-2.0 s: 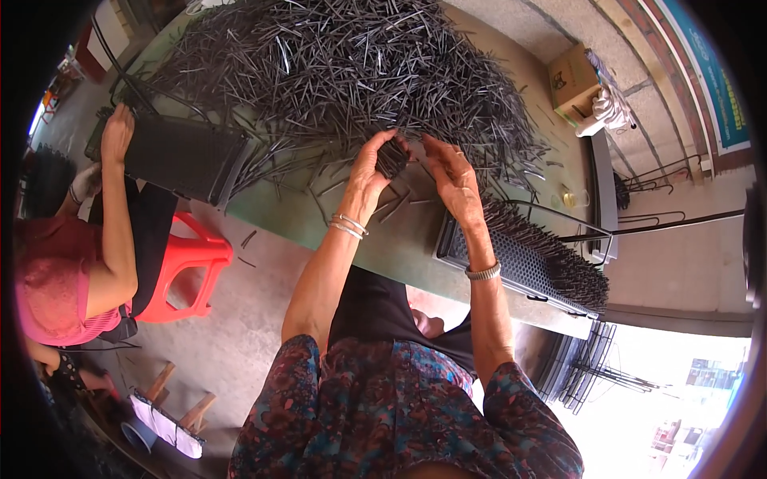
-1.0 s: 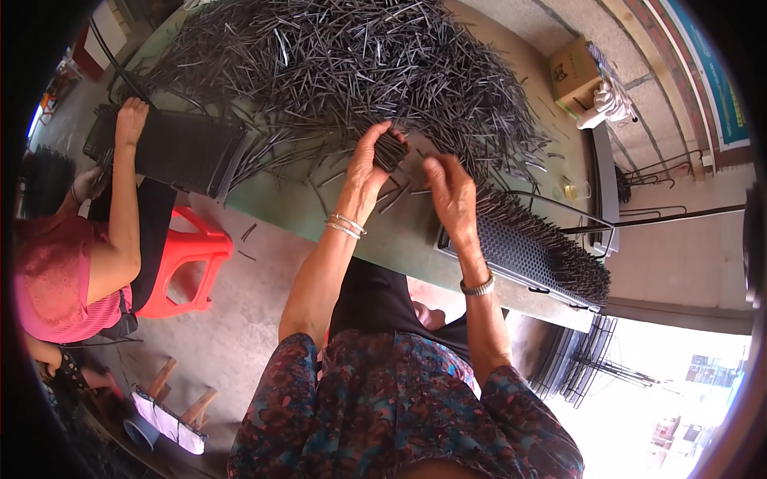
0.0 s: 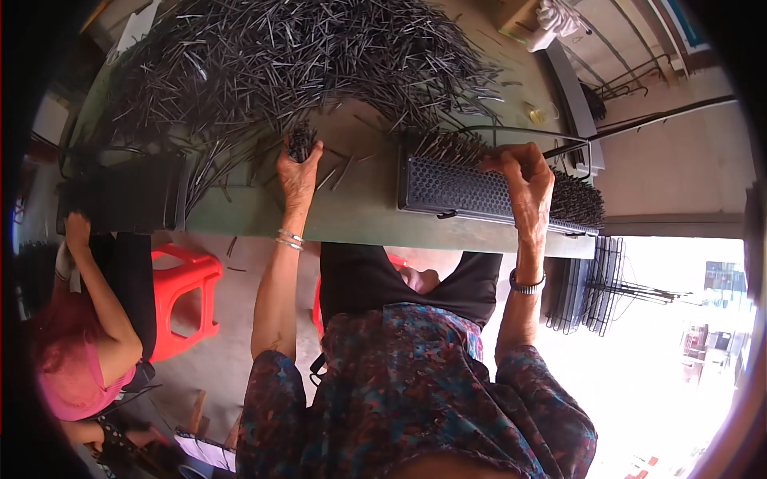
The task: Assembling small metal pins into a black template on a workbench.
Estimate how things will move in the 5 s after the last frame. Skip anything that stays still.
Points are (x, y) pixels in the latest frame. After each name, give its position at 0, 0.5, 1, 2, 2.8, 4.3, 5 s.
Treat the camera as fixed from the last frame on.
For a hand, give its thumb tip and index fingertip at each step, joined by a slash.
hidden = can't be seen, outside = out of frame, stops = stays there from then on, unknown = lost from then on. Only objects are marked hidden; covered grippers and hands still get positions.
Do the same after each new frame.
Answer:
bundle of dark metal pins: (301, 143) (343, 169) (401, 220) (404, 225) (402, 223) (410, 223) (416, 224)
left hand: (319, 140)/(308, 135) (350, 150)/(356, 150) (418, 210)/(420, 212) (426, 213)/(426, 209) (419, 208)/(418, 205) (430, 209)/(428, 210) (437, 212)/(434, 206)
right hand: (503, 154)/(498, 155) (465, 156)/(468, 155) (432, 144)/(434, 137) (435, 193)/(428, 191) (462, 144)/(461, 139) (440, 178)/(439, 165) (442, 199)/(435, 190)

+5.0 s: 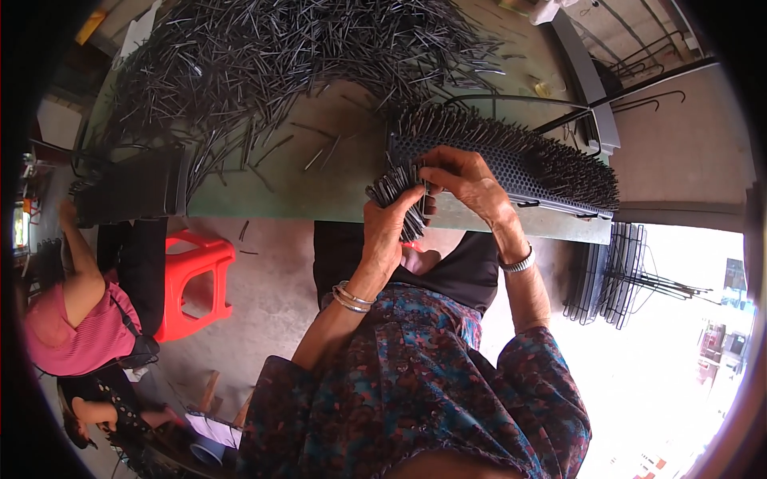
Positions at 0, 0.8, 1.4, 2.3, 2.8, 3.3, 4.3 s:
left hand: (420, 186)/(420, 181) (417, 185)/(419, 186) (421, 186)/(421, 190) (427, 187)/(426, 188) (426, 183)/(427, 185) (417, 183)/(417, 184) (425, 190)/(426, 196)
right hand: (426, 172)/(420, 165) (459, 125)/(459, 120) (435, 126)/(435, 117) (427, 169)/(429, 160) (436, 168)/(433, 169) (470, 138)/(468, 135) (452, 131)/(450, 121)

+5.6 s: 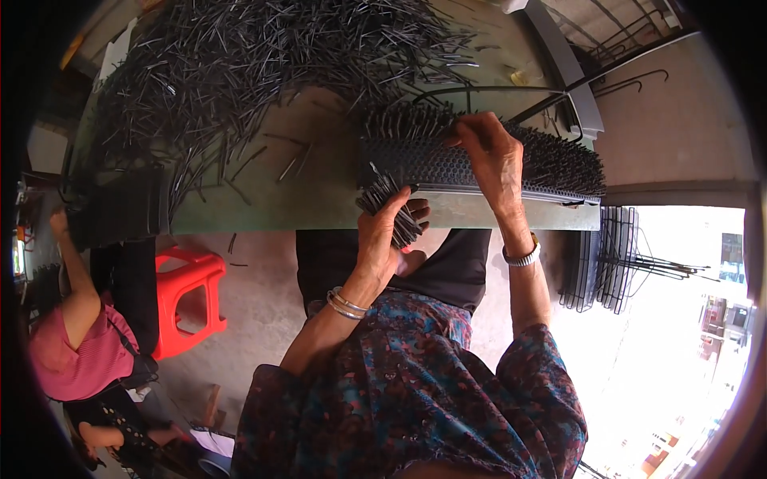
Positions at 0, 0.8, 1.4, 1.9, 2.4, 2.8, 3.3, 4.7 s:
bundle of dark metal pins: (391, 210) (396, 208) (401, 212) (407, 211) (402, 209) (409, 213) (408, 212) (414, 214)
left hand: (406, 189)/(409, 190) (412, 192)/(414, 202) (419, 200)/(419, 205) (428, 199)/(431, 200) (424, 195)/(425, 195) (425, 199)/(430, 200) (425, 200)/(426, 204) (436, 197)/(433, 195)
right hand: (458, 131)/(455, 128) (457, 119)/(458, 114) (442, 129)/(441, 119) (428, 181)/(426, 177) (460, 152)/(455, 150) (469, 123)/(468, 116) (460, 122)/(458, 115) (442, 179)/(438, 173)

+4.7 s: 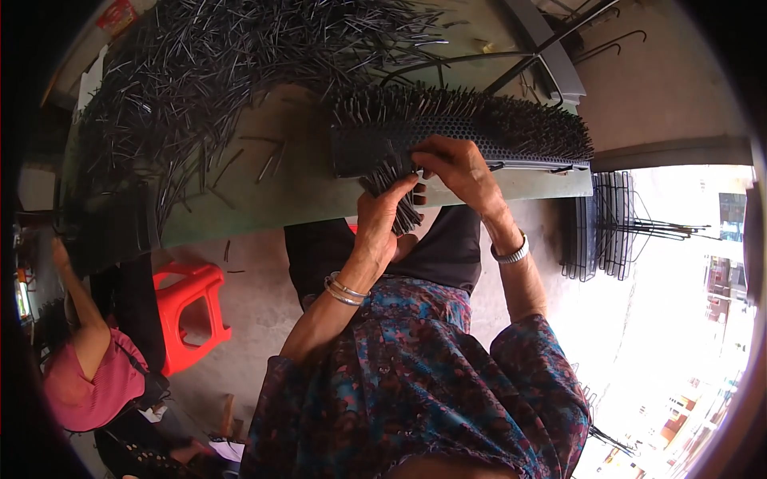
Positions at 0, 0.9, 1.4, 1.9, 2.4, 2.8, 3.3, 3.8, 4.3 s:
bundle of dark metal pins: (394, 196) (399, 195) (401, 196) (404, 197) (412, 197) stops
left hand: (414, 176)/(412, 174) (421, 182)/(419, 184) (422, 181)/(421, 179) (423, 181)/(424, 178) (426, 180)/(429, 181) (428, 180)/(432, 180) (432, 179)/(434, 180) (427, 174)/(430, 177) (434, 172)/(436, 173)
right hand: (418, 157)/(414, 151) (447, 102)/(446, 96) (417, 167)/(414, 163) (428, 164)/(424, 162) (464, 97)/(465, 92) (459, 97)/(460, 91) (438, 111)/(435, 104) (446, 106)/(446, 95) (434, 159)/(431, 159)

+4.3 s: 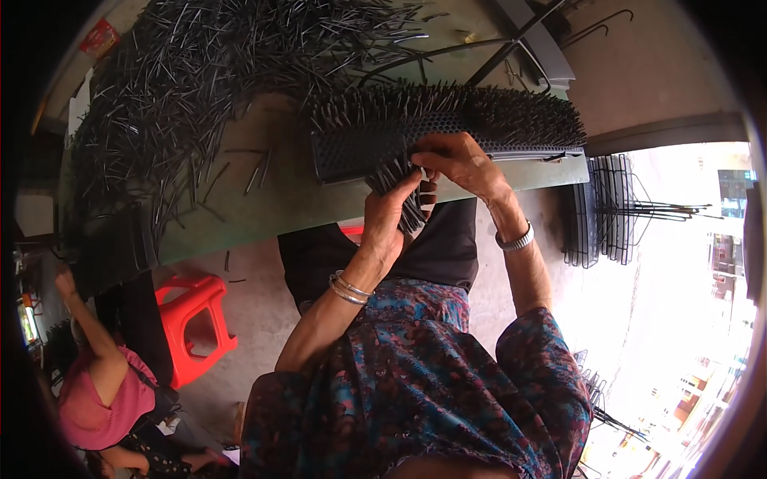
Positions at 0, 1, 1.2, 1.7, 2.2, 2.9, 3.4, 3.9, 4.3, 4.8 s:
left hand: (418, 171)/(421, 172) (410, 168)/(411, 170) (419, 172)/(426, 172) (419, 173)/(425, 173) (423, 173)/(429, 174) (422, 173)/(430, 174) (421, 173)/(429, 177) (424, 169)/(431, 172) (426, 167)/(433, 171) (436, 174)/(436, 174)
right hand: (417, 158)/(415, 158) (460, 108)/(455, 107) (467, 91)/(464, 87) (463, 89)/(461, 86) (463, 97)/(462, 90) (461, 99)/(456, 93) (443, 108)/(439, 98) (448, 106)/(444, 97) (447, 107)/(452, 92) (440, 146)/(435, 148)

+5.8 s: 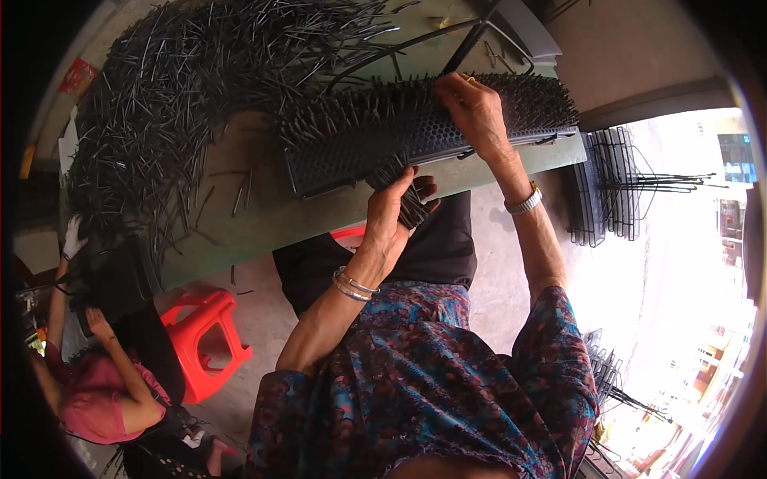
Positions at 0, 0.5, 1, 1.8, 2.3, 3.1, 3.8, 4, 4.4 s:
left hand: (409, 170)/(416, 172) (410, 166)/(419, 168) (420, 169)/(422, 171) (412, 172)/(422, 168) (415, 166)/(422, 165) (424, 174)/(427, 172) (413, 169)/(420, 171) stops
right hand: (442, 91)/(440, 84) (437, 92)/(433, 83) (418, 150)/(416, 144) (463, 83)/(461, 78) (457, 97)/(454, 90) (429, 158)/(424, 152) (485, 105)/(487, 104) (480, 107)/(481, 103) (480, 102)/(479, 101)

